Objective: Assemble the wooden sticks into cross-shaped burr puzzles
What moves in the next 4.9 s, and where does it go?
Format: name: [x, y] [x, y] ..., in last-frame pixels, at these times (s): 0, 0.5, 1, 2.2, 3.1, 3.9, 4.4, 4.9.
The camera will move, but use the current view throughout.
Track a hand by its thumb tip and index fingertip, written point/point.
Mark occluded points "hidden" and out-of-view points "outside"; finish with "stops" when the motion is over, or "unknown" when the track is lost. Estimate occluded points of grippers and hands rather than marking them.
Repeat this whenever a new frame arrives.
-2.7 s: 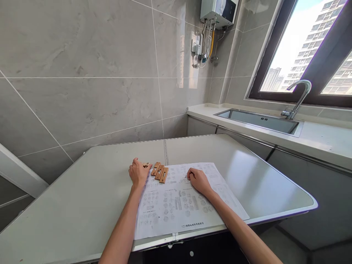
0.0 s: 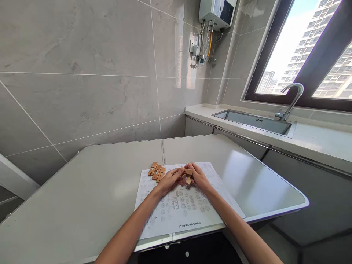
short notched wooden stick: [184, 176] [182, 173] [179, 169] [182, 166] [186, 166] [186, 167] [187, 167] [178, 160]
short notched wooden stick: [189, 172] [187, 168] [185, 164] [186, 164] [185, 166] [185, 165] [185, 164] [179, 160]
left hand: [185, 169]/[189, 171] [181, 166]/[187, 171] [177, 163]/[182, 166] [185, 168]/[189, 171] [191, 173]/[190, 178] [191, 174]/[191, 179] [191, 174]/[190, 180] [182, 166]/[185, 171]
right hand: [189, 163]/[186, 169] [191, 162]/[188, 170] [192, 163]/[192, 161] [191, 164]/[190, 163] [192, 161]/[189, 166] [190, 164]/[193, 171] [190, 163]/[193, 171] [185, 167]/[183, 170]

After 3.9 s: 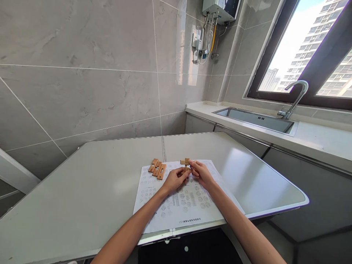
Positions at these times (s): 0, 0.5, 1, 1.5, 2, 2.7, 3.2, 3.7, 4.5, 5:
short notched wooden stick: [186, 164] [187, 164] [178, 157] [175, 156] [178, 157] [177, 157] [177, 157] [180, 159] [181, 162] [181, 164]
short notched wooden stick: [185, 162] [185, 161] [179, 157] [175, 155] [178, 156] [177, 157] [177, 157] [180, 158] stops
short notched wooden stick: hidden hidden hidden [184, 162] [197, 164] [185, 163] [187, 162] [186, 163] [184, 162] [183, 162]
left hand: [191, 171]/[191, 176] [191, 171]/[190, 177] [182, 163]/[185, 168] [179, 161]/[183, 164] [182, 163]/[186, 166] [181, 162]/[185, 166] [181, 162]/[185, 167] [185, 165]/[183, 174] [186, 168]/[180, 176] [186, 168]/[183, 176]
right hand: [190, 161]/[193, 168] [190, 160]/[193, 168] [185, 164]/[183, 167] [192, 159]/[192, 165] [199, 155]/[198, 161] [187, 163]/[185, 161] [188, 165]/[185, 163] [186, 165]/[186, 165] [187, 166]/[184, 161] [187, 166]/[183, 161]

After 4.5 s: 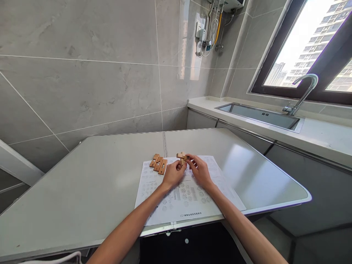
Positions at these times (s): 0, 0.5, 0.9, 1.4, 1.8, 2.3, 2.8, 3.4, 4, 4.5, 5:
short notched wooden stick: [182, 158] [182, 159] [180, 155] [182, 156] [185, 158] [187, 157] [195, 153] [205, 155] stops
short notched wooden stick: [181, 155] [181, 156] [180, 154] [182, 155] [184, 158] [186, 159] [195, 153] [205, 155] stops
short notched wooden stick: [185, 158] [184, 158] [181, 155] [185, 156] [185, 157] [187, 158] [195, 153] [205, 157] stops
left hand: [187, 163]/[181, 171] [187, 164]/[184, 172] [185, 160]/[185, 167] [186, 161]/[184, 169] [187, 163]/[187, 170] [190, 165]/[189, 171] [190, 164]/[190, 170] [190, 164]/[191, 172] [191, 166]/[192, 172] [172, 160]/[171, 156] [170, 163]/[159, 156]
right hand: [188, 161]/[185, 157] [188, 161]/[184, 157] [189, 159]/[189, 151] [189, 158]/[189, 160] [191, 158]/[194, 168] [192, 157]/[197, 167] [199, 154]/[198, 159] [204, 155]/[205, 158] [199, 154]/[201, 158] [185, 162]/[187, 166] [184, 166]/[186, 169]

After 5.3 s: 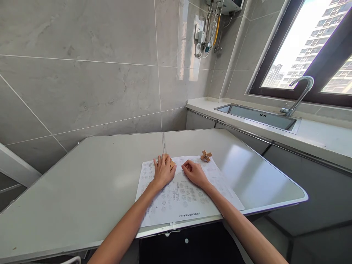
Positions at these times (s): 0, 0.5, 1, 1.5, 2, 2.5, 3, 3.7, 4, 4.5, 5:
flat slotted wooden slat: [162, 161] [175, 163] [174, 162] [176, 154] [186, 159] [185, 160] [184, 161] [184, 163] stops
flat slotted wooden slat: [166, 164] [176, 167] [176, 167] [176, 167] hidden hidden hidden hidden hidden hidden hidden
flat slotted wooden slat: [172, 165] [176, 173] [178, 174] [184, 163] [193, 158] [192, 157] [191, 158] [190, 157] [189, 158] stops
left hand: [175, 165]/[170, 157] [168, 159]/[167, 162] [170, 159]/[169, 164] [171, 153]/[171, 160] [180, 159]/[179, 164] [181, 160]/[179, 165] [181, 160]/[179, 165] [182, 161]/[180, 166] stops
right hand: [183, 166]/[184, 170] [181, 171]/[180, 170] [177, 177]/[179, 172] [183, 164]/[185, 166] [195, 153]/[193, 162] [195, 155]/[189, 151] [195, 157]/[189, 151] [193, 158]/[188, 152] [193, 158]/[188, 151] [191, 158]/[186, 153] unknown

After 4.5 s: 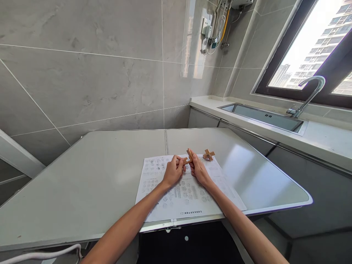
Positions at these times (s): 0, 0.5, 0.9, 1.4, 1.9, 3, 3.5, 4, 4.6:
flat slotted wooden slat: [186, 161] [187, 160] [187, 161] [187, 160] [176, 149] [175, 147] [183, 152] [185, 154] [185, 155]
flat slotted wooden slat: hidden hidden hidden hidden [178, 163] [181, 158] [189, 150] [189, 151] [187, 154]
flat slotted wooden slat: [190, 156] [190, 156] [190, 155] [191, 156] [176, 147] [175, 146] [184, 150] [187, 153] [186, 152]
left hand: [186, 159]/[183, 164] [187, 159]/[184, 164] [187, 159]/[185, 164] [186, 159]/[184, 163] [170, 149]/[171, 154] [170, 149]/[170, 153] [178, 155]/[178, 157] [181, 158]/[180, 160] [181, 158]/[181, 159]

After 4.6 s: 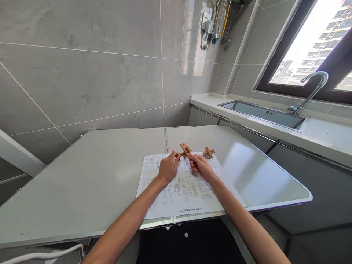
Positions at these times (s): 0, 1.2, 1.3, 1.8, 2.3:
flat slotted wooden slat: [184, 153] [185, 152] [185, 152] [185, 153] [197, 151]
flat slotted wooden slat: [187, 152] [186, 154] [186, 154] [186, 154] [197, 151]
flat slotted wooden slat: [186, 150] [185, 152] [185, 152] [186, 153] [197, 150]
right hand: [190, 154]/[193, 162] [187, 157]/[191, 164] [188, 158]/[191, 164] [188, 156]/[190, 163] [198, 151]/[202, 154]

